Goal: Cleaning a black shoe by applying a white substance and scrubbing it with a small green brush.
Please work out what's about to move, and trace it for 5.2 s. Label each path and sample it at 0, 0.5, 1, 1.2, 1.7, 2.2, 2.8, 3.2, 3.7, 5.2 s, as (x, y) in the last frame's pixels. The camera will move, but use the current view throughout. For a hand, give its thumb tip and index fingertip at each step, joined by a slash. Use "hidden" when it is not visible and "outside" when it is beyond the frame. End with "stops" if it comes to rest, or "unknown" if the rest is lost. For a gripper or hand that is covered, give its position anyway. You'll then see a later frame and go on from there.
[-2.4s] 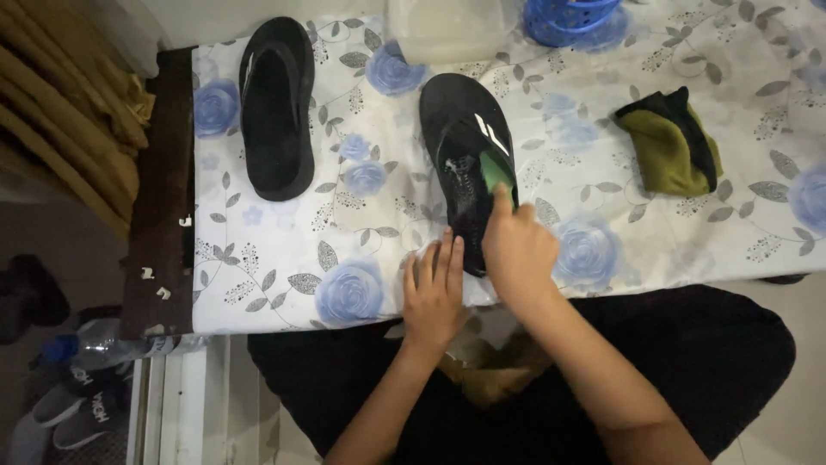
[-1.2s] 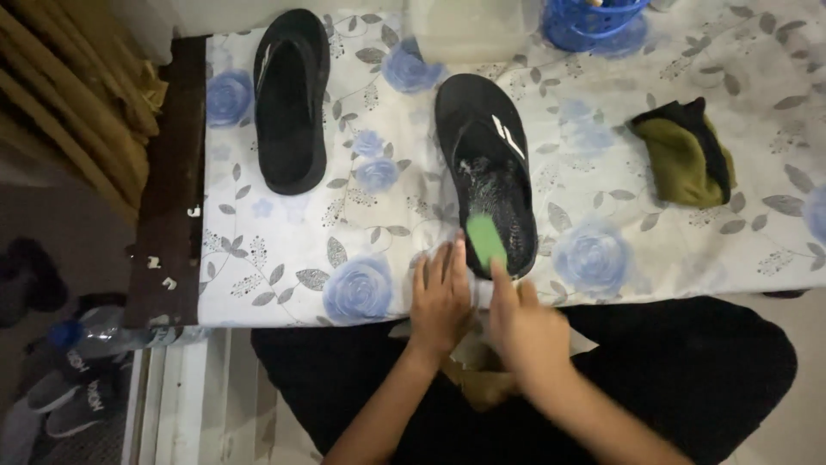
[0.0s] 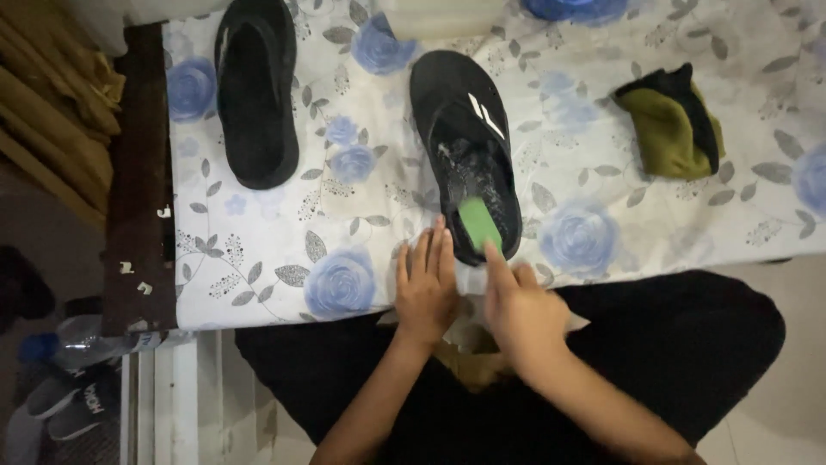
small green brush: (483, 232) (476, 244) (474, 246) (464, 201) (489, 184) (492, 199) (483, 200) (491, 191) (498, 206) (469, 256)
left hand: (450, 265)/(445, 233) (456, 281)/(446, 232) (444, 261)/(445, 226) (444, 256)/(445, 222) (433, 251)/(443, 222) (440, 261)/(444, 225) (435, 258)/(448, 225) (436, 258)/(444, 226) (432, 260)/(445, 230) (442, 272)/(442, 241)
right hand: (502, 272)/(493, 241) (491, 291)/(487, 255) (488, 291)/(483, 263) (476, 252)/(468, 212) (501, 226)/(494, 196) (505, 235)/(495, 212) (494, 241)/(486, 213) (509, 224)/(498, 201) (509, 243)/(506, 223) (489, 297)/(479, 273)

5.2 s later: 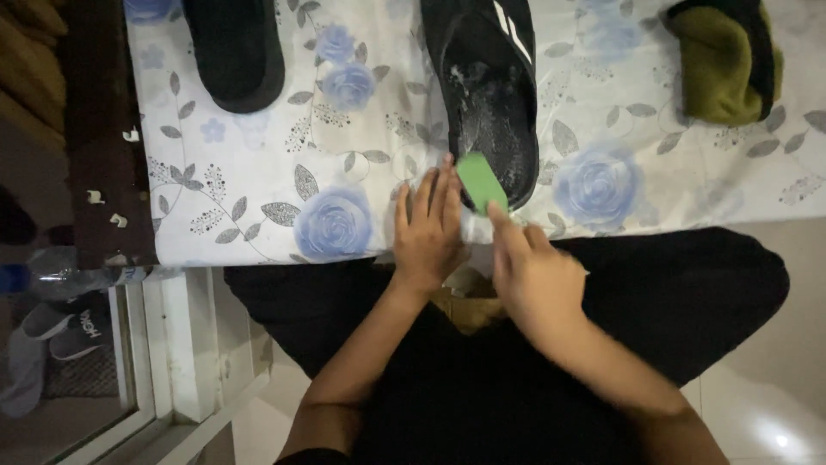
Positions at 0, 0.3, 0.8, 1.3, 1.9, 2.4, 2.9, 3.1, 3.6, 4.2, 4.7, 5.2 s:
small green brush: (485, 189) (482, 172) (486, 164) (483, 152) (484, 174) (485, 157) (477, 151) (497, 206) (495, 202) (501, 205) (505, 193) (508, 165)
right hand: (504, 236)/(495, 209) (502, 224)/(491, 195) (501, 209)/(497, 198) (499, 195)/(495, 183) (500, 221)/(498, 209) (501, 201)/(499, 188) (496, 195)/(487, 175) (519, 251)/(501, 225) (513, 247)/(502, 223) (520, 253)/(508, 224) (522, 240)/(511, 216) (522, 209)/(517, 193)

